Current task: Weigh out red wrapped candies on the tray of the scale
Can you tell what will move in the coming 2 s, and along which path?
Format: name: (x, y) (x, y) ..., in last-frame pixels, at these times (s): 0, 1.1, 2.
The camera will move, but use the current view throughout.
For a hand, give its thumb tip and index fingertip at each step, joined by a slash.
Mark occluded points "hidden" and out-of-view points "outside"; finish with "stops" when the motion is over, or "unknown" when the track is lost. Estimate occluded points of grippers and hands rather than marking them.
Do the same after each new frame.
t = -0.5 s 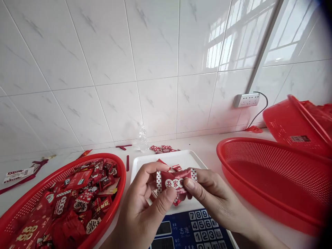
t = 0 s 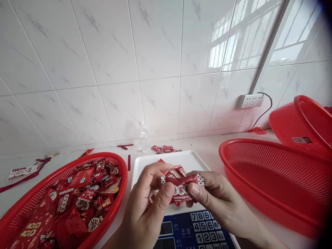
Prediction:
red candy with checkered ends: (182, 181) (178, 183) (179, 170)
left hand: (172, 181)/(174, 169) (164, 177)/(167, 166) (161, 168)/(161, 156)
right hand: (185, 186)/(179, 202) (185, 180)/(201, 207) (182, 169)/(182, 178)

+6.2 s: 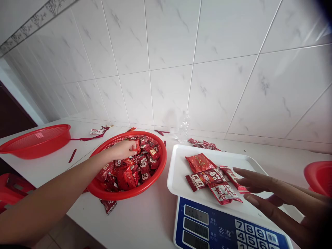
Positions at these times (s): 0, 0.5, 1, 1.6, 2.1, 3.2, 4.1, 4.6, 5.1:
red candy with checkered ends: hidden hidden (152, 148) (251, 180) (244, 177) (208, 149) (228, 194) (228, 194) hidden
red and white candy packet: (225, 193) (225, 193) (225, 193) (225, 193) (225, 193) (227, 179) (267, 171) hidden hidden
bunch of red wrapped candies: (209, 174) (209, 174) (209, 174) (209, 174) (209, 174) (209, 174) (209, 174) (209, 174) (201, 167)
left hand: (137, 153)/(136, 151) (120, 166)/(130, 162) (144, 146)/(149, 138) (229, 180)/(235, 165) (225, 181)/(227, 163) (198, 155)/(196, 145) (206, 167)/(213, 163) (202, 160)/(207, 152) (197, 156)/(202, 148)

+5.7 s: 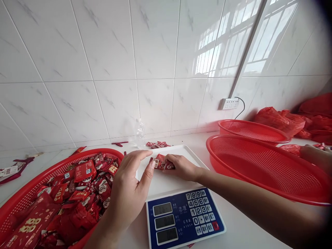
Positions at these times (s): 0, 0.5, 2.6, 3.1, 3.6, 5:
bunch of red wrapped candies: (163, 163) (168, 156) hidden hidden hidden (228, 162)
dark red candy with round white label: hidden hidden hidden (101, 179) (107, 164) (170, 172)
left hand: (151, 162)/(153, 154) (153, 162)/(154, 154) (107, 199)/(100, 179) (106, 185)/(102, 183) (110, 159)/(106, 165) (123, 158)/(121, 152)
right hand: (163, 171)/(167, 168) (170, 158)/(174, 154) unknown

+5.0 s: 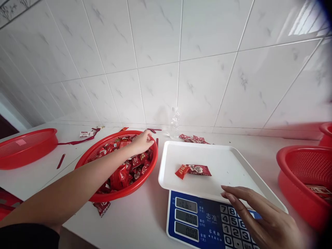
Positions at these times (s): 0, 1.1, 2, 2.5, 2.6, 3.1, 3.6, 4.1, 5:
pair of red candy packets: hidden (159, 151) (200, 169) stops
flat red packet with pale and yellow panel: hidden hidden hidden hidden hidden hidden (130, 162) (151, 146) (190, 169)
left hand: (154, 142)/(153, 136) (164, 152)/(164, 150) (161, 146)/(162, 146) (138, 168)/(143, 163) (140, 167)/(146, 160) (137, 169)/(142, 165) (131, 166)/(126, 167) (153, 141)/(154, 133) (209, 165)/(207, 156)
right hand: (231, 197)/(223, 192) (229, 195)/(220, 190) (230, 197)/(220, 189) (229, 200)/(220, 191) (228, 198)/(220, 191) (226, 197)/(217, 190) (226, 199)/(218, 192) (227, 197)/(217, 193) (217, 191)/(213, 173)

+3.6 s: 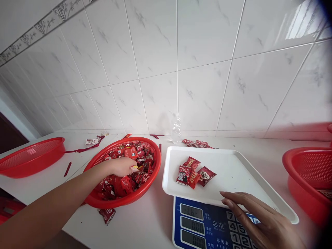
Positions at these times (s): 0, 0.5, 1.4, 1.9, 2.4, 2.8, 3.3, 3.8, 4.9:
flat red packet with pale and yellow panel: (134, 168) (154, 151) (194, 174) (189, 166) stops
red candy with checkered ends: hidden hidden hidden hidden hidden hidden hidden (188, 172) (209, 175)
left hand: (136, 172)/(130, 173) (156, 147)/(157, 139) (212, 170)/(210, 161) (153, 145)/(153, 142) (144, 163)/(147, 159) (138, 153)/(141, 154) (144, 152)/(143, 154) (182, 165)/(175, 168) (215, 174)/(212, 181)
right hand: (230, 204)/(222, 197) (231, 202)/(221, 198) (222, 196)/(216, 178) (227, 198)/(220, 182) (228, 200)/(221, 183) (231, 202)/(222, 186) (229, 201)/(222, 187) (229, 204)/(221, 184) (247, 217)/(244, 188)

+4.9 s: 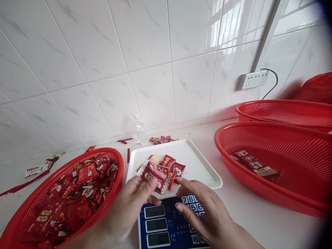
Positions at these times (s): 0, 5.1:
left hand: (156, 175)/(161, 179) (115, 156)/(115, 159)
right hand: (182, 205)/(177, 180) (176, 202)/(168, 194)

